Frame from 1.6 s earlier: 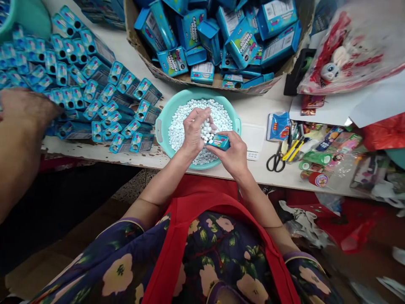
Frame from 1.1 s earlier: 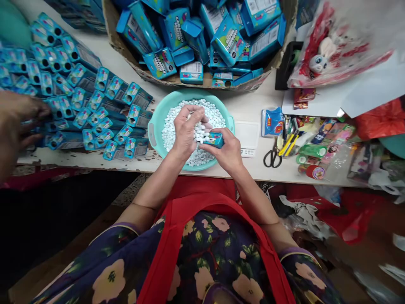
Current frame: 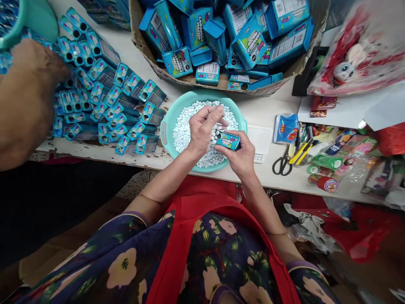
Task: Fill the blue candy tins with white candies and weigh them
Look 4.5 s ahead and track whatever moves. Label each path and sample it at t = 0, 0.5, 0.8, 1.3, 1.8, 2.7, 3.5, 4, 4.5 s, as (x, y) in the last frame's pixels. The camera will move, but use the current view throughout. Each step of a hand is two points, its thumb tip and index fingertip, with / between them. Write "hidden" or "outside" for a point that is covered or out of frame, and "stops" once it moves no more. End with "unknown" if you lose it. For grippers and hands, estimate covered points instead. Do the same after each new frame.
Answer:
blue candy tin: (228, 141) (227, 143) (237, 146) (236, 148) (225, 145) (227, 144) (226, 143) (232, 144) (239, 141)
left hand: (224, 107)/(223, 118) (228, 105)/(229, 117) (221, 108)/(220, 111) (215, 115)/(211, 125) (219, 110)/(216, 120) (225, 106)/(222, 122) (221, 108)/(221, 120) (224, 110)/(226, 117) (219, 122)/(220, 122)
right hand: (213, 145)/(225, 133) (214, 145)/(224, 132) (226, 154)/(236, 139) (225, 152)/(236, 141) (212, 148)/(221, 137) (215, 147)/(224, 135) (215, 148)/(225, 133) (221, 150)/(234, 134) (231, 147)/(240, 132)

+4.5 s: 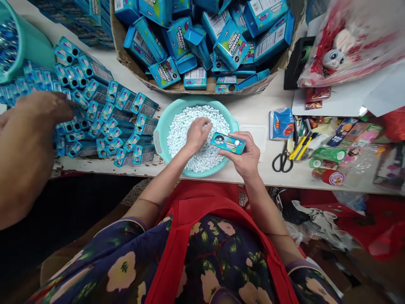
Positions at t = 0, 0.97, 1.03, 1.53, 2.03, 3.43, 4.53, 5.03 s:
blue candy tin: (228, 144) (221, 144) (223, 144) (268, 140) (260, 135) (260, 135) (251, 136) (241, 141)
blue candy tin: (231, 45) (231, 45) (231, 45) (231, 45) (223, 43) (256, 175) (270, 174) (270, 174)
left hand: (210, 125)/(211, 125) (206, 111)/(208, 128) (208, 110)/(211, 126) (217, 98)/(217, 91) (217, 38)/(205, 39) (214, 133)/(211, 132) (209, 111)/(223, 117) (217, 123)/(223, 125)
right hand: (220, 151)/(229, 135) (211, 148)/(219, 135) (212, 148)/(220, 135) (259, 142)/(272, 134) (270, 142)/(286, 132) (257, 174)/(264, 174) (244, 144)/(253, 131) (237, 144)/(246, 134)

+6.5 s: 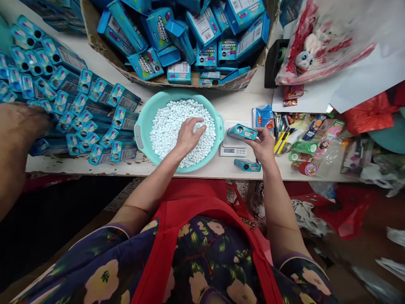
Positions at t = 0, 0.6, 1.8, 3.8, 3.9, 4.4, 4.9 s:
blue candy tin: (243, 133) (243, 133) (241, 132) hidden (126, 151) stops
blue candy tin: (247, 165) (247, 165) (247, 165) (247, 165) (245, 166) (243, 163) (205, 145)
left hand: (204, 127)/(204, 122) (201, 121)/(201, 118) (217, 109)/(229, 115) unknown
right hand: (242, 140)/(253, 131) (277, 156)/(283, 152) (236, 140)/(243, 130) (258, 177)/(265, 160) (250, 175)/(257, 161) (249, 165)/(257, 158) (203, 148)/(211, 139)

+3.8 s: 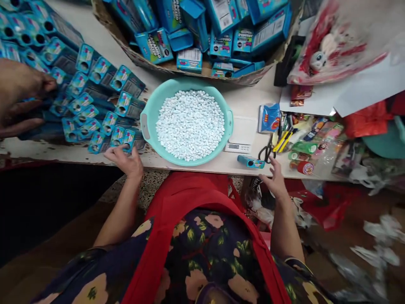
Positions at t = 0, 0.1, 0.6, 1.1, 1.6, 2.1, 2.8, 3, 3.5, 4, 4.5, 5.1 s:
blue candy tin: (251, 162) (251, 163) (255, 159) (222, 140) (210, 134) (213, 134) (213, 132) (212, 133) (216, 137) (222, 142) (209, 140) (210, 136)
right hand: (260, 173)/(268, 157) (253, 171)/(260, 158) (257, 161)/(263, 155) (215, 142)/(223, 134) (200, 136)/(207, 126) (203, 137)/(210, 128) (203, 136)/(211, 126) (203, 135)/(212, 126) (206, 137)/(213, 127) (216, 146)/(225, 134) (201, 141)/(208, 130) (201, 139)/(209, 127)

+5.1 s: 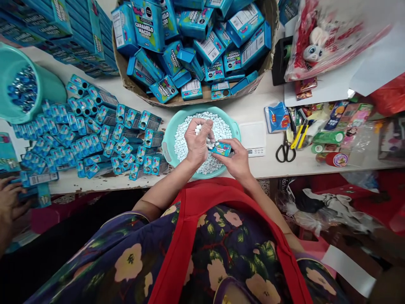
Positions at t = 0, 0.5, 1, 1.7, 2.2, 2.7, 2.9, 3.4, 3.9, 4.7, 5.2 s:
blue candy tin: (220, 149) (225, 146) (235, 144) (258, 133) stops
blue candy tin: (244, 83) (244, 83) (244, 83) (230, 120) (221, 145) (245, 157) (241, 155) (215, 150) (218, 150) (222, 149) (224, 151)
left hand: (213, 118)/(208, 127) (217, 116)/(211, 127) (214, 136)/(207, 135) unknown
right hand: (212, 154)/(217, 142) (218, 151)/(222, 139) (233, 148)/(240, 136) (262, 139)/(277, 128) (229, 152)/(235, 142) (241, 161)/(252, 152) (232, 158)/(243, 148) (208, 154)/(211, 146) (210, 152)/(215, 145) (211, 152)/(218, 145) (217, 154)/(223, 144)

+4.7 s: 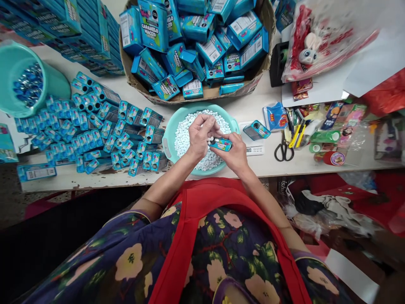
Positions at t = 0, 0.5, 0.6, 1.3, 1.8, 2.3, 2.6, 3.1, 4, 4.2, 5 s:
blue candy tin: (221, 144) (223, 145) (224, 143) (213, 145) (215, 146) (218, 145) (218, 146) (221, 148) (239, 165) stops
left hand: (217, 117)/(215, 125) (214, 129)/(213, 129) (215, 137)/(214, 135) (203, 121)/(201, 126) (214, 118)/(208, 122) (211, 113)/(211, 130) (211, 112)/(212, 128) (195, 106)/(201, 120) (213, 138)/(213, 136) (222, 131)/(221, 129) (255, 125)/(259, 128)
right hand: (211, 148)/(218, 141) (217, 149)/(223, 139) (217, 147)/(223, 137) (206, 149)/(211, 142) (207, 149)/(213, 141) (209, 148)/(215, 140) (210, 147)/(216, 139) (212, 153)/(219, 141) (234, 168)/(240, 161) (246, 161)/(261, 151) (254, 134)/(264, 124)

